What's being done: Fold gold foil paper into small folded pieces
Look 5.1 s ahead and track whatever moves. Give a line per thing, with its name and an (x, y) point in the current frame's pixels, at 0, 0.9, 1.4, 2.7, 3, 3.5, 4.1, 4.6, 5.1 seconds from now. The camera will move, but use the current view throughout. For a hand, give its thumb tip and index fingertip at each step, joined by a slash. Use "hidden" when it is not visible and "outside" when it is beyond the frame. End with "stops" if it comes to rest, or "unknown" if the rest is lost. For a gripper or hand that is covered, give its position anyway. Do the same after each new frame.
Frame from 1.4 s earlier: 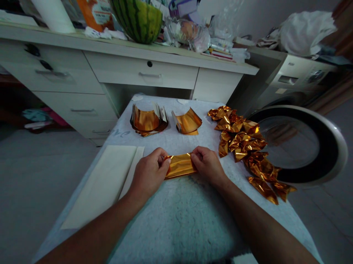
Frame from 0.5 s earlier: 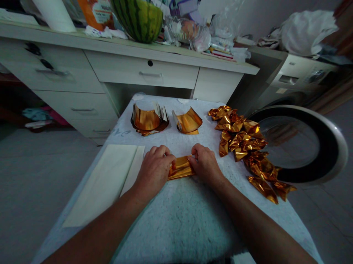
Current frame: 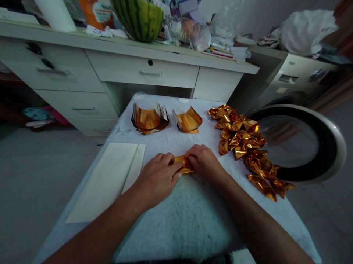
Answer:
left hand: (180, 173)/(181, 171) (193, 197)/(188, 175) (196, 203)/(193, 176) (170, 203)/(167, 184) (178, 193)/(178, 179) (170, 196)/(169, 186) (171, 187)/(171, 184) (176, 178)/(178, 177) (178, 181)/(181, 176)
right hand: (190, 156)/(185, 160) (193, 166)/(185, 159) (197, 168)/(186, 159) (192, 170)/(186, 159) (179, 174)/(185, 159) (193, 172)/(185, 156) (197, 176)/(188, 152) (192, 172)/(190, 163) (189, 175)/(186, 173)

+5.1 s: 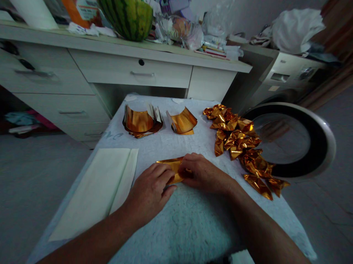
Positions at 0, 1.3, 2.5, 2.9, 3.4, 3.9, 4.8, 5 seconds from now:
left hand: (173, 185)/(176, 180) (166, 175)/(168, 179) (162, 173)/(166, 173) (162, 173)/(167, 173) (163, 175)/(167, 176) (167, 180)/(180, 174) (165, 183)/(173, 179) (159, 188)/(167, 184)
right hand: (184, 178)/(181, 176) (188, 171)/(187, 175) (188, 167)/(190, 171) (189, 167)/(190, 171) (189, 168)/(191, 171) (190, 170)/(190, 165) (185, 167)/(181, 168) (183, 169)/(180, 168)

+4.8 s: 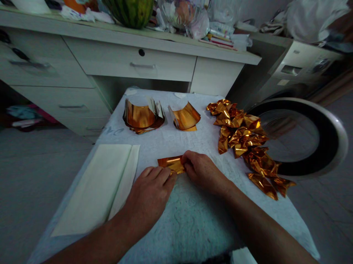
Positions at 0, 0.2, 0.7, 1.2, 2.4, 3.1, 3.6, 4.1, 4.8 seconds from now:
gold foil paper sheet with white back: (174, 164) (173, 165) (173, 165) (174, 165) (175, 165) (175, 165) (178, 163) (179, 165) (185, 165)
left hand: (167, 180)/(175, 176) (160, 186)/(169, 181) (157, 189)/(167, 181) (156, 189)/(167, 181) (159, 190)/(168, 179) (167, 184)/(171, 183) (171, 173)/(175, 172) (171, 168)/(175, 171) (171, 166)/(177, 163)
right hand: (188, 165)/(183, 166) (186, 166)/(182, 166) (172, 170)/(179, 164) (177, 170)/(181, 154) (181, 170)/(179, 159) (185, 173)/(183, 170) (184, 171)/(181, 172) (187, 168)/(187, 167) (194, 157)/(193, 158)

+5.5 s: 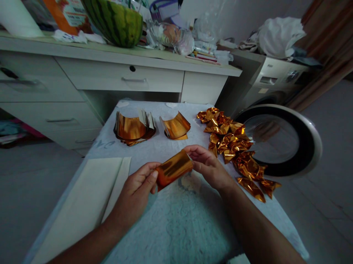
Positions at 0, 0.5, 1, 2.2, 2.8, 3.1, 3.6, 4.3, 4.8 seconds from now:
gold foil paper sheet with white back: (174, 169) (176, 171) (170, 164) (174, 170) (169, 171) (159, 162) (166, 162) (171, 171) (171, 177)
left hand: (158, 170)/(163, 167) (160, 181)/(167, 169) (161, 173)/(161, 178) (152, 177)/(161, 175) (167, 187)/(176, 175) (171, 181)/(170, 169) (157, 166)/(158, 163) (156, 173)/(160, 173) (154, 180)/(163, 175)
right hand: (189, 164)/(184, 152) (190, 157)/(191, 158) (187, 160)/(188, 153) (185, 162)/(191, 160) (178, 164)/(182, 163) (171, 175)/(170, 172) (185, 162)/(185, 162) (182, 163)/(183, 154) (182, 168)/(184, 166)

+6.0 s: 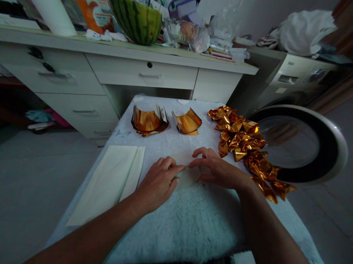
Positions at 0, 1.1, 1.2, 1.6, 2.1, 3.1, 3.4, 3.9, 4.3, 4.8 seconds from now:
gold foil paper sheet with white back: (185, 168) (182, 165) (182, 165) (179, 165) (179, 165) (180, 165) (181, 163) (184, 157) stops
left hand: (177, 178)/(187, 170) (172, 171)/(177, 157) (171, 171)/(176, 156) (170, 169)/(166, 150) (170, 169)/(168, 153) (171, 171)/(164, 169) (172, 170)/(167, 171) (173, 163)/(172, 163) (170, 163)/(170, 161) (170, 162)/(169, 163)
right hand: (202, 178)/(190, 171) (192, 164)/(192, 166) (192, 165)/(192, 165) (193, 164)/(194, 165) (193, 165)/(194, 165) (194, 165)/(196, 161) (193, 165)/(197, 163) (191, 162)/(190, 158) stops

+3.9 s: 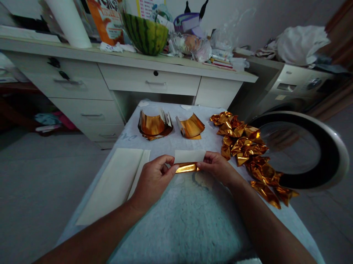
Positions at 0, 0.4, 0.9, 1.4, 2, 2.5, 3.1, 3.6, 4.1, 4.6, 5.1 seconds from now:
gold foil paper sheet with white back: (188, 161) (189, 161) (188, 160) (186, 159) (187, 168) (187, 169) (187, 170) (189, 168) stops
left hand: (177, 166)/(176, 166) (175, 166)/(175, 164) (175, 165)/(174, 166) (174, 164)/(174, 168) (180, 171)/(183, 171) (180, 172)/(183, 173) (179, 170)/(182, 173) stops
right hand: (194, 166)/(194, 162) (194, 169)/(197, 163) (193, 167)/(195, 163) (192, 166)/(195, 150) (189, 170)/(191, 169) (191, 170)/(190, 171) (190, 171)/(188, 170) (188, 171)/(189, 167) (187, 171)/(191, 174) (186, 171)/(188, 172) (186, 173)/(188, 174)

